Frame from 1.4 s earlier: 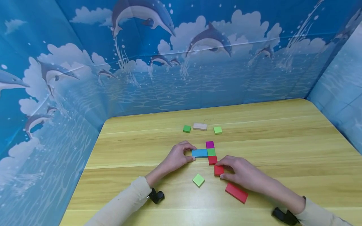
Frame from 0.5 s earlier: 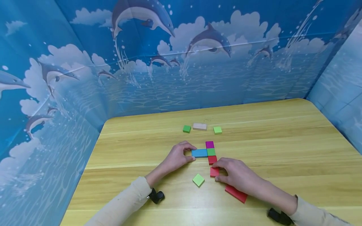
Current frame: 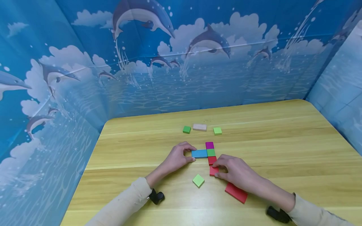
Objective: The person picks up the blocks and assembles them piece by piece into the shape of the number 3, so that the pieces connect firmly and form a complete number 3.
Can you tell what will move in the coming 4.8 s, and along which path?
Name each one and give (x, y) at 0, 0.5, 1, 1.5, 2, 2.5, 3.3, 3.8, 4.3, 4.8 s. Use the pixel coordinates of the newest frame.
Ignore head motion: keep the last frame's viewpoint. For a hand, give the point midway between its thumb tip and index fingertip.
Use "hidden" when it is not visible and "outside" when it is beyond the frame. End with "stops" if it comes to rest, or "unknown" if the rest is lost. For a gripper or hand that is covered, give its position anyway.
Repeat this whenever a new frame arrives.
left hand: (202, 154) (202, 154) (202, 154) (202, 154) (202, 154) (202, 153) (202, 158) (218, 175) (236, 193) (243, 197)
right hand: (218, 171) (218, 170) (219, 165) (216, 157) stops

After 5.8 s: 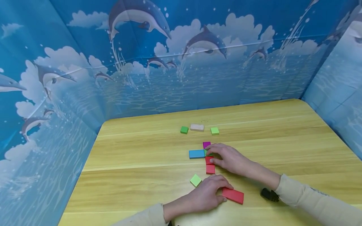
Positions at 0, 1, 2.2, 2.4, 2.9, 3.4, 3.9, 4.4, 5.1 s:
long red rectangular block: (233, 196) (215, 182) (202, 179) (201, 178) stops
light green square block: (196, 180) (196, 180) (196, 180) (196, 180) (196, 180) (196, 180) (196, 180) (196, 180) (187, 182)
left hand: (235, 194) (219, 182) (206, 178) (205, 178) (205, 176) (205, 176) (200, 177) (197, 183) (193, 186)

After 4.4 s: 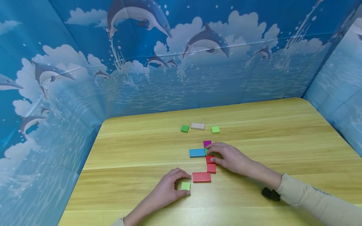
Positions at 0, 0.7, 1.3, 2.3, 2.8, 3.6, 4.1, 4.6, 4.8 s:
light green square block: (186, 186) (186, 188) (185, 176) (186, 172) stops
left hand: (197, 185) (193, 188) (192, 176) (193, 173) (194, 173) (195, 169) (192, 160) (196, 152) (198, 151)

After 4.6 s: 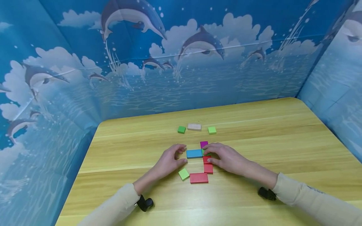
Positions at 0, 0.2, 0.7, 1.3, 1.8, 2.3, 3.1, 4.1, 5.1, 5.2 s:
light green square block: (212, 130) (212, 130) (212, 130) (212, 130) (212, 130) (212, 130) (211, 130) (211, 131) (203, 136) (203, 136)

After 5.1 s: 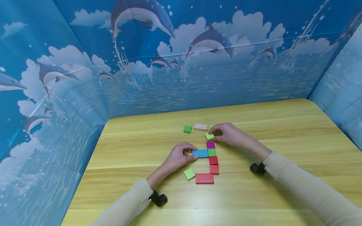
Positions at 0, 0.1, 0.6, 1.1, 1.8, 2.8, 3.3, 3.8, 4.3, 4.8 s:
right hand: (216, 137) (216, 137) (216, 137) (215, 137) (215, 138) (216, 137) (216, 147) (216, 154) (217, 157) (217, 157)

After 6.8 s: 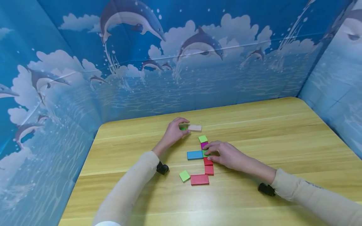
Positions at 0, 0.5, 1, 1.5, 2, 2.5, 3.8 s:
left hand: (195, 127) (198, 128) (199, 128) (197, 127) (195, 132) stops

